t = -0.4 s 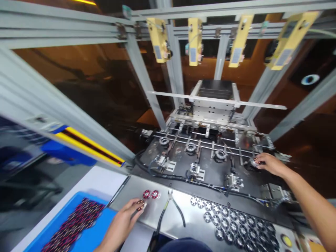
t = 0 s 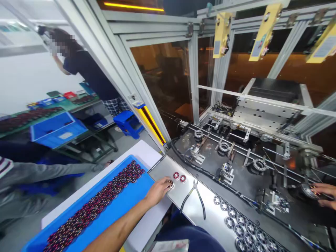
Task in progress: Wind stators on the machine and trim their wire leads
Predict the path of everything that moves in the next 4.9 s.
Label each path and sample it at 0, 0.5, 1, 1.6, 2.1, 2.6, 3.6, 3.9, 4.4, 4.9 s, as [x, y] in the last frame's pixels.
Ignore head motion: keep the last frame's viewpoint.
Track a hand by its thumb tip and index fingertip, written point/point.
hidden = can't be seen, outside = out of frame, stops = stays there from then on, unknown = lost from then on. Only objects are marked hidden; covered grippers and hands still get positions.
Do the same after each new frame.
copper-wound stator: [312, 190] [236, 189] [177, 189] stops
bare black stator core: [217, 200] [217, 201] [217, 201] [190, 198] [184, 191] [176, 198] [198, 134] stops
left hand: [172, 188]/[173, 185] [171, 186]/[172, 182] [161, 196]/[161, 187] [180, 191]/[195, 194] [178, 195]/[188, 182] [173, 211]/[183, 190] [168, 172]/[168, 168] [167, 172]/[166, 169] [164, 190]/[163, 182] [191, 200]/[193, 194]
right hand: [315, 202]/[313, 191] [195, 195]/[198, 190] [212, 204]/[211, 198] [193, 205]/[189, 191] [189, 202]/[182, 187] [178, 199]/[178, 208] [195, 136]/[197, 134] [197, 136]/[197, 133] [207, 148]/[200, 137] [216, 212]/[219, 208]

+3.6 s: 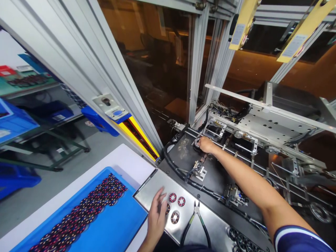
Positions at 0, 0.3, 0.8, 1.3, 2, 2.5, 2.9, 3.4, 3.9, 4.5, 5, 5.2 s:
bare black stator core: [231, 231] [231, 231] [231, 231] [229, 237] outside outside [237, 165] [228, 161] stops
bare black stator core: outside outside outside outside outside outside outside outside [227, 245] [208, 218] outside outside
left hand: [165, 199]/[162, 189] [163, 200]/[160, 190] [161, 234]/[158, 217] outside/[203, 239] outside/[211, 249] outside outside/[232, 243] outside outside/[226, 243] [211, 226]/[212, 215] outside outside
right hand: [195, 145]/[196, 142] [198, 146]/[198, 142] [222, 175]/[213, 160] [225, 246]/[227, 240] outside outside [236, 176]/[232, 178] [227, 163]/[226, 158] unknown

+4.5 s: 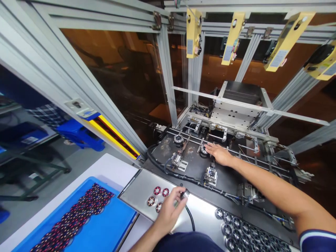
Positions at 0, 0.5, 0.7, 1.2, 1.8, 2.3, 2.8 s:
bare black stator core: [184, 195] [179, 235] [196, 244] outside [237, 163] [236, 163] [241, 165]
bare black stator core: [230, 244] [230, 244] [230, 244] [230, 244] [230, 244] [217, 247] [214, 216]
left hand: [185, 200]/[187, 193] [179, 250]/[179, 218] [191, 249]/[192, 221] outside/[221, 245] outside outside/[218, 247] [211, 225]/[213, 216]
right hand: [207, 158]/[204, 151] [189, 242]/[176, 230] outside/[192, 242] outside [235, 164]/[233, 159] [233, 164]/[232, 161] [236, 163]/[234, 158]

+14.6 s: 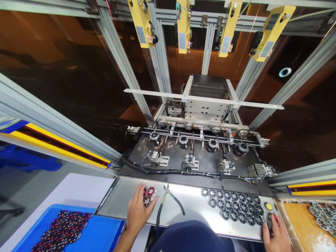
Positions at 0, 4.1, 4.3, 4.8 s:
left hand: [156, 196]/[146, 184] [132, 200]/[112, 191] [123, 208]/[100, 201] [122, 190]/[107, 180]

